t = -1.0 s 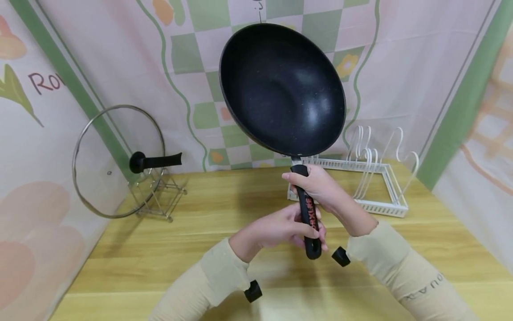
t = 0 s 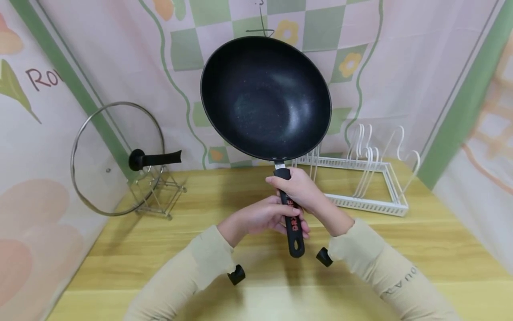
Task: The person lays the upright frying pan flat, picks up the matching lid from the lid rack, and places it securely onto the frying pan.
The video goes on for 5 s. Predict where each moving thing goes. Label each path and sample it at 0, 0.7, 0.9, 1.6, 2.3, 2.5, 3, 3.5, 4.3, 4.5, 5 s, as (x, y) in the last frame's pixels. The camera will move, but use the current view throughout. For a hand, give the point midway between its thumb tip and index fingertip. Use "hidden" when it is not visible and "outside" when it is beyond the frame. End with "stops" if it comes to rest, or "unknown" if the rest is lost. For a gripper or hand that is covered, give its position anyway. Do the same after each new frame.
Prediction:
black frying pan: (267, 108) (263, 115) (261, 118) (253, 125) (247, 130) (246, 132) (242, 137) (241, 142) (234, 148) (233, 150) (232, 154)
left hand: (311, 215) (307, 216) (306, 218) (300, 222) (296, 225) (295, 226) (293, 229) (293, 232) (287, 235) stops
right hand: (283, 183) (280, 186) (279, 189) (273, 194) (269, 196) (268, 197) (265, 202) (265, 205) (259, 210) stops

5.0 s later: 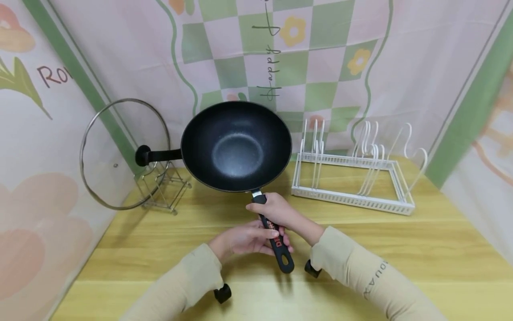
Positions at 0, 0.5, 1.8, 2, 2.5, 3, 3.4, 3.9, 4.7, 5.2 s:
black frying pan: (237, 152) (238, 155) (240, 161) (240, 161) (242, 165) (243, 168) (244, 169) (244, 170) (244, 173) (245, 175)
left hand: (292, 235) (292, 236) (291, 241) (292, 241) (296, 243) (299, 244) (300, 243) (301, 243) (304, 242) (305, 242)
right hand: (265, 210) (265, 211) (265, 216) (266, 216) (270, 219) (272, 221) (273, 222) stops

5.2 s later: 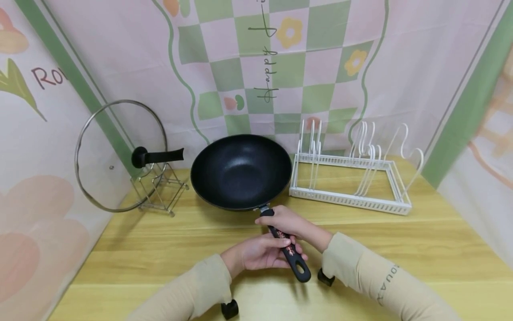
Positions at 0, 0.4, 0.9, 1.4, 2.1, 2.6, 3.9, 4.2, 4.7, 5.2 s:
left hand: (303, 243) (303, 243) (303, 243) (304, 243) (306, 241) (308, 239) (319, 235) (319, 237) (315, 241) (301, 242)
right hand: (274, 224) (273, 225) (274, 226) (274, 226) (276, 225) (277, 225) (284, 222) stops

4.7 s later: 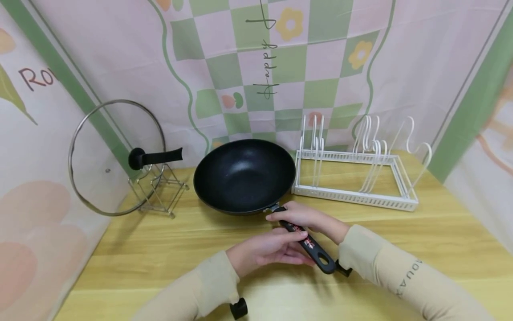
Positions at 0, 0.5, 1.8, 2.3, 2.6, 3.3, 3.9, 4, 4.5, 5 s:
left hand: (320, 241) (305, 243) (245, 191) (219, 181) (200, 174) (168, 172) stops
right hand: (287, 221) (286, 224) (290, 220) (289, 221) (290, 221) (281, 208) (237, 202) (230, 202) (206, 199) (194, 204)

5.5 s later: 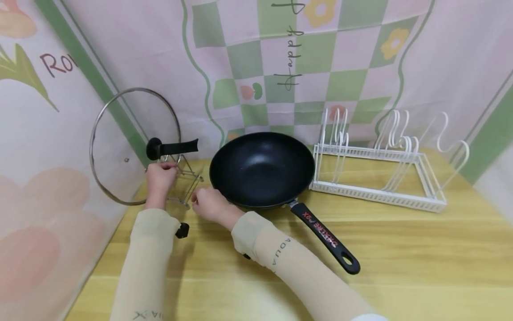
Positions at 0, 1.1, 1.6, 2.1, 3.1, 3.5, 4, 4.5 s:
right hand: (204, 202) (191, 199) (190, 199) (198, 201) (200, 201) (200, 202) (202, 205) (203, 207)

